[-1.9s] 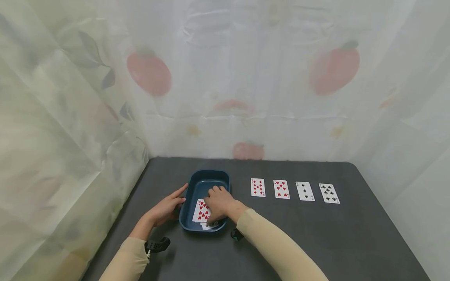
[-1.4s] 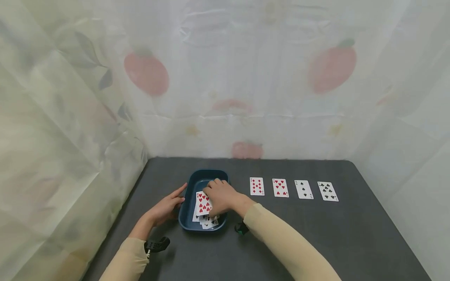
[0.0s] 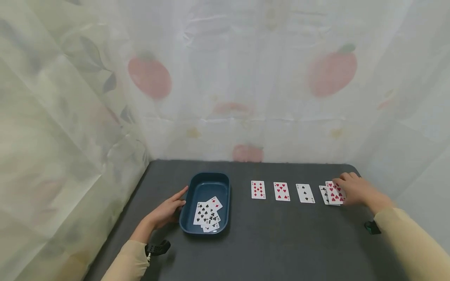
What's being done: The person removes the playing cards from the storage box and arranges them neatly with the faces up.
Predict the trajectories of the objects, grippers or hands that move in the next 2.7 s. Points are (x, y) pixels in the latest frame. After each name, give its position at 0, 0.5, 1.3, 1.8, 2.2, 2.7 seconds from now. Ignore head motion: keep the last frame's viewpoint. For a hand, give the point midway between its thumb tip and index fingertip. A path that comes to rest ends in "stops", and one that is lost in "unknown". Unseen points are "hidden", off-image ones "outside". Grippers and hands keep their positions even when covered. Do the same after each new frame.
ten of hearts card: (335, 193) (351, 197) (351, 197) (351, 197) (351, 197) (354, 202)
right hand: (334, 192) (349, 198) (353, 196) (354, 196) (355, 196) (338, 179)

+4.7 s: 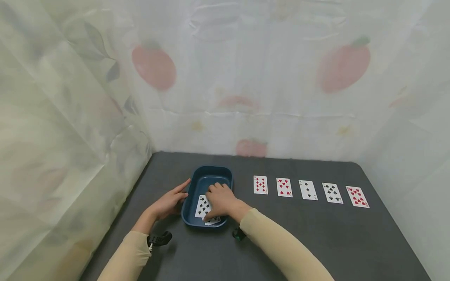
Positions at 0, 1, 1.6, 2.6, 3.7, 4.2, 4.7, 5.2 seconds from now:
eight of spades card: (203, 206) (202, 206) (202, 209) (201, 213) (260, 195) (263, 209) stops
right hand: (200, 209) (200, 209) (198, 209) (196, 212) (256, 196) (260, 209) (257, 212) (257, 212)

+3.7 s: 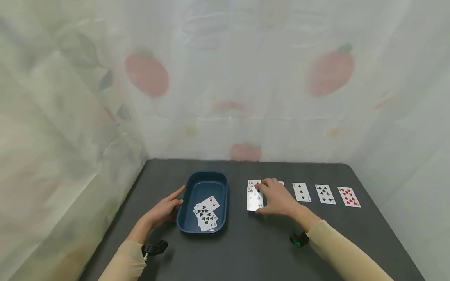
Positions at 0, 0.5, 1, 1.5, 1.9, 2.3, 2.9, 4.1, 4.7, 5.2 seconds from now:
eight of spades card: (255, 198) (259, 212) (257, 214) (256, 214) (257, 215) (256, 214) (257, 210) stops
right hand: (252, 199) (256, 213) (253, 216) (253, 215) (253, 217) (252, 217) (244, 199) (201, 216) stops

